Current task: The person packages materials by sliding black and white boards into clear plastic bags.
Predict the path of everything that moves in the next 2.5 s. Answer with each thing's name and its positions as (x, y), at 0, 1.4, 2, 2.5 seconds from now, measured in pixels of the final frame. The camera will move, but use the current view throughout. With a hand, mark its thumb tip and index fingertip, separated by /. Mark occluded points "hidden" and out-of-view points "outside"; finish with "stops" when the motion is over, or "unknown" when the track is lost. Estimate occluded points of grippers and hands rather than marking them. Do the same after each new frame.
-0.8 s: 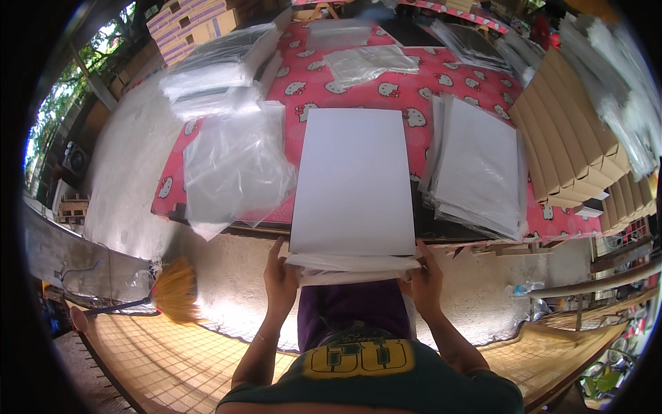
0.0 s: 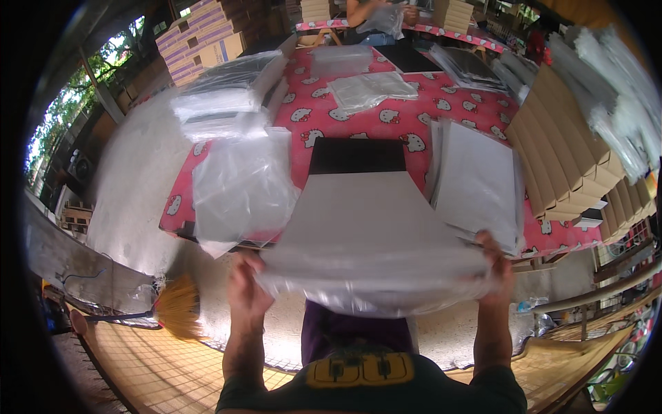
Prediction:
black and white board: (362, 230) (388, 65) (455, 117) (479, 176)
clear plastic bag: (370, 282) (386, 64) (455, 119) (479, 178)
left hand: (248, 272)/(254, 241) (341, 138)/(340, 132) (406, 178)/(410, 182) (268, 201)/(266, 189)
right hand: (495, 262)/(479, 243) (478, 169)/(457, 157) (506, 183)/(505, 172) (517, 223)/(514, 219)

